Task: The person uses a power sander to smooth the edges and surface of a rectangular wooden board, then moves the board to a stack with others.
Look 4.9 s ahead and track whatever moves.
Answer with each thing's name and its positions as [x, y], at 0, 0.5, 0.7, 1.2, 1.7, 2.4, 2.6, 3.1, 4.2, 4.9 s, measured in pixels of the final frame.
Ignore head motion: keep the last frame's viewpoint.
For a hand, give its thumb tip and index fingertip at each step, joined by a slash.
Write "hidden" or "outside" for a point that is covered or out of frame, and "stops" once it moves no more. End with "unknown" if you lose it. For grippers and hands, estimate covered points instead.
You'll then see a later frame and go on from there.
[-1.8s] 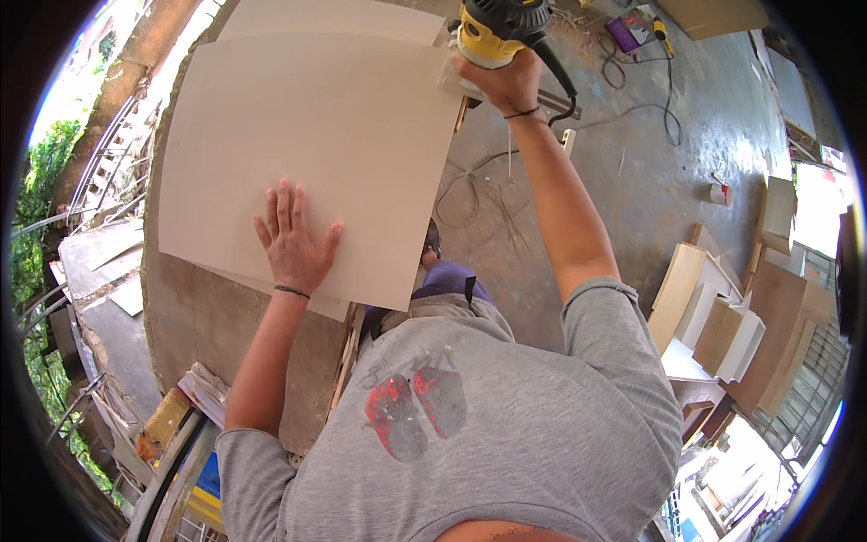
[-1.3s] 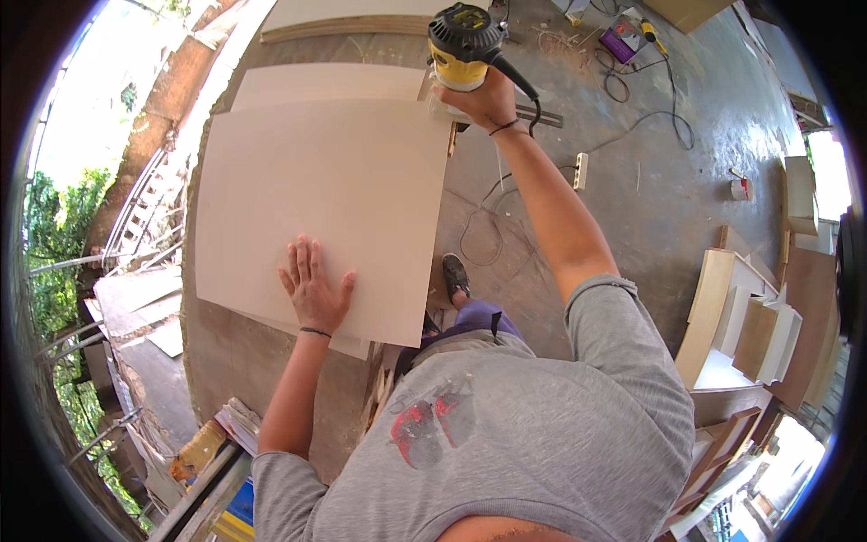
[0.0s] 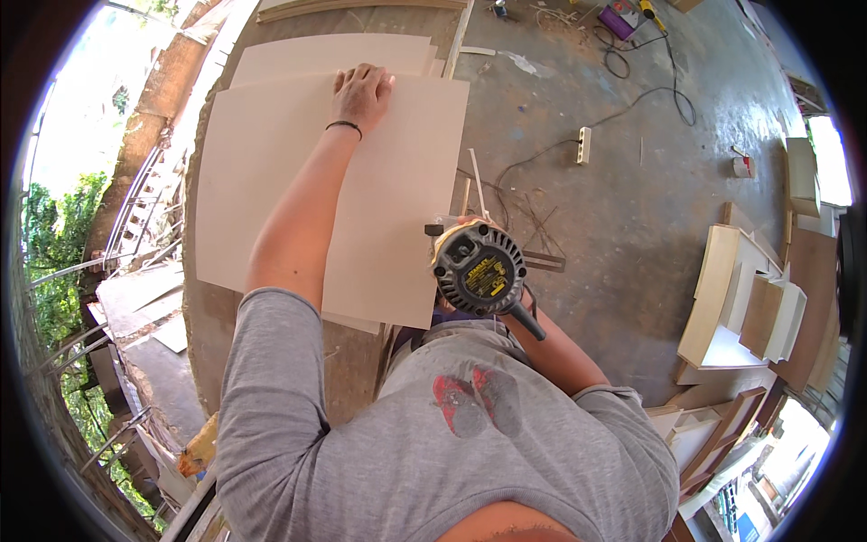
yellow and black power trimmer: [474, 266] [481, 241] [498, 181] [489, 48] [538, 31] [710, 278] [711, 296] [706, 293] [711, 252] [725, 266]
pale rectangular wooden board: [332, 194] [334, 192] [334, 192] [334, 192] [334, 192] [301, 204] [299, 218] [294, 226] [231, 201] outside
left hand: [388, 79]/[383, 75] [392, 82]/[387, 76] [392, 81]/[388, 77] [393, 82]/[388, 76] [401, 88]/[391, 73] [492, 150]/[491, 127] [392, 178]/[357, 153] [223, 283]/[233, 276] [91, 135]/[102, 139] [240, 5]/outside
right hand: [459, 253]/[461, 225] [455, 234]/[463, 205] [453, 204]/[459, 178] [454, 85]/[473, 57] [503, 51]/[521, 34] [682, 265]/[709, 258] [686, 281]/[711, 276] [677, 280]/[696, 265] [695, 241]/[705, 234] [712, 248]/[719, 254]

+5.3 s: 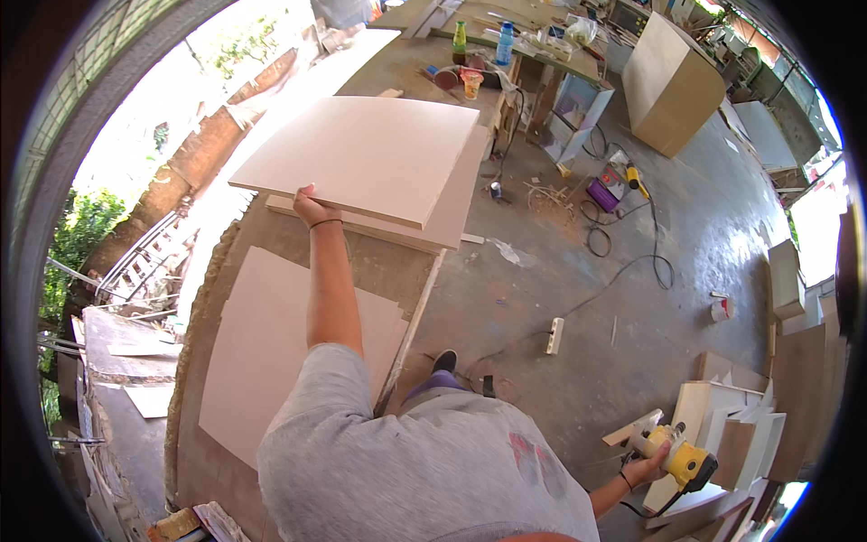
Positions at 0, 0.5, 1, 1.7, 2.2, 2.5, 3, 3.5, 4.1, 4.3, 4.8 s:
yellow and black power trimmer: [680, 458] [683, 446] [686, 448] [655, 465] [518, 514] [460, 526] [435, 489] [465, 489] [391, 467] stops
pale rectangular wooden board: [363, 152] [374, 159] [385, 185] [385, 185] hidden hidden hidden hidden hidden hidden hidden
pale rectangular wooden board: [287, 339] [287, 339] [287, 339] [295, 388] [295, 396] [296, 406] [300, 407] [302, 394] stops
left hand: [308, 185]/[310, 172] [328, 195]/[334, 201] [337, 341]/[303, 316] [367, 423]/[331, 394] [290, 459]/[280, 450] [308, 462]/[300, 454] [356, 487]/[329, 460] [355, 484]/[350, 458] [317, 482]/[310, 456] stops
right hand: [666, 441]/[676, 443] [668, 433]/[677, 427] [672, 440]/[679, 423] [631, 467]/[644, 444] [480, 517]/[521, 493] [423, 525]/[446, 509] [392, 498]/[407, 479] [422, 497]/[436, 484] [359, 483]/[370, 465] stops

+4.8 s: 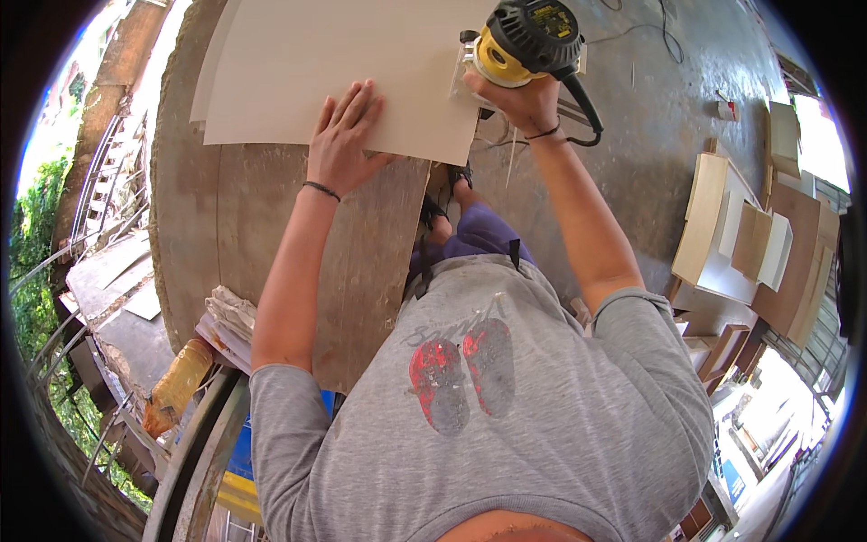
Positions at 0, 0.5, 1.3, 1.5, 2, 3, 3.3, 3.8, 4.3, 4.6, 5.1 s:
yellow and black power trimmer: [523, 42] [508, 108] [578, 192] [596, 180] [482, 149] [518, 40] [523, 8] outside outside outside outside
left hand: [390, 148]/[382, 95] [390, 145]/[379, 93] [456, 137]/[438, 88] [454, 139]/[442, 91] [401, 52]/[364, 26] [408, 63]/[372, 34] [407, 66]/[371, 37] [400, 76]/[367, 45] [393, 85]/[363, 52] [392, 88]/[360, 56] [389, 95]/[353, 60]
right hand: [469, 83]/[487, 58] [454, 144]/[464, 117] [506, 195]/[539, 162] [524, 183]/[554, 148] [450, 183]/[464, 134] [467, 74]/[479, 44] [474, 42]/[488, 15] outside outside outside outside

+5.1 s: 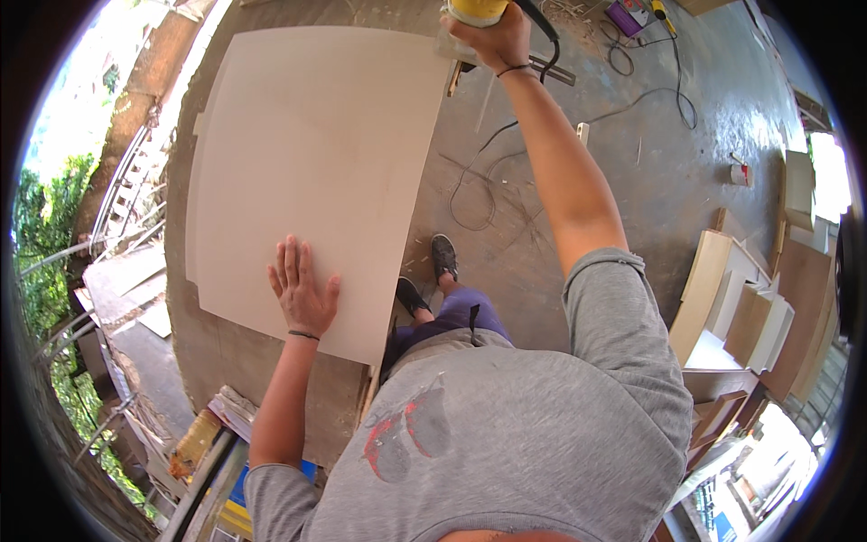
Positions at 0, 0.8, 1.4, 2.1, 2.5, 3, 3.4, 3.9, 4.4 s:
yellow and black power trimmer: [477, 9] [508, 240] [616, 291] [642, 333] [646, 331] [509, 283] [471, 270] [458, 270] [451, 298]
pale rectangular wooden board: [314, 176] [305, 184] [310, 189] [317, 223] [311, 217] [310, 225] [301, 243] stops
left hand: [335, 277]/[302, 244] [432, 80]/[418, 72] [423, 211]/[418, 166] [482, 211]/[477, 204] [431, 334]/[436, 323] [357, 333]/[326, 279] [361, 328]/[333, 273] [359, 314]/[335, 264] [361, 312]/[336, 259]
right hand: [456, 22]/outside [454, 251]/[478, 200] [562, 278]/[605, 257] [593, 310]/[643, 299] [600, 311]/[650, 300] [450, 301]/[464, 268] [419, 301]/[427, 268] [410, 298]/[422, 268] [406, 323]/[416, 295]

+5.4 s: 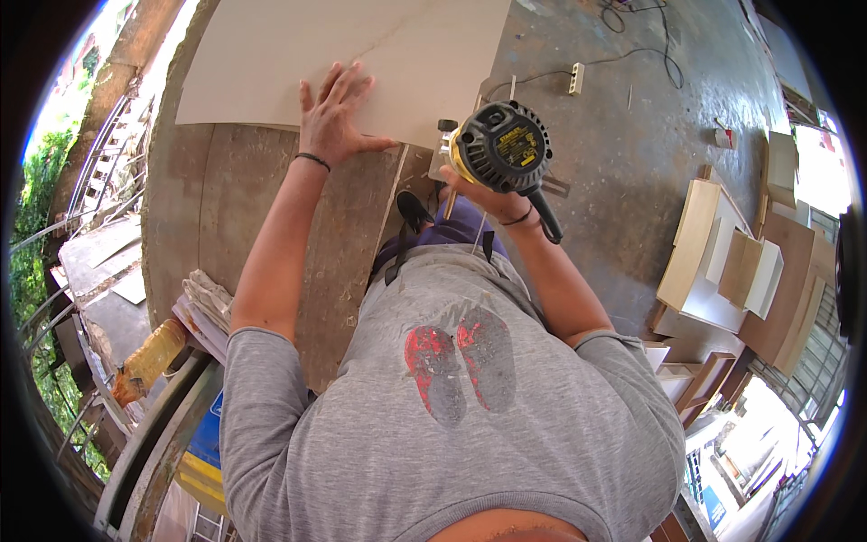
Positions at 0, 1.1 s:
left hand: [385, 142]/[371, 78] [406, 78]/[379, 48]
right hand: [446, 175]/[453, 151] [455, 174]/[471, 140]

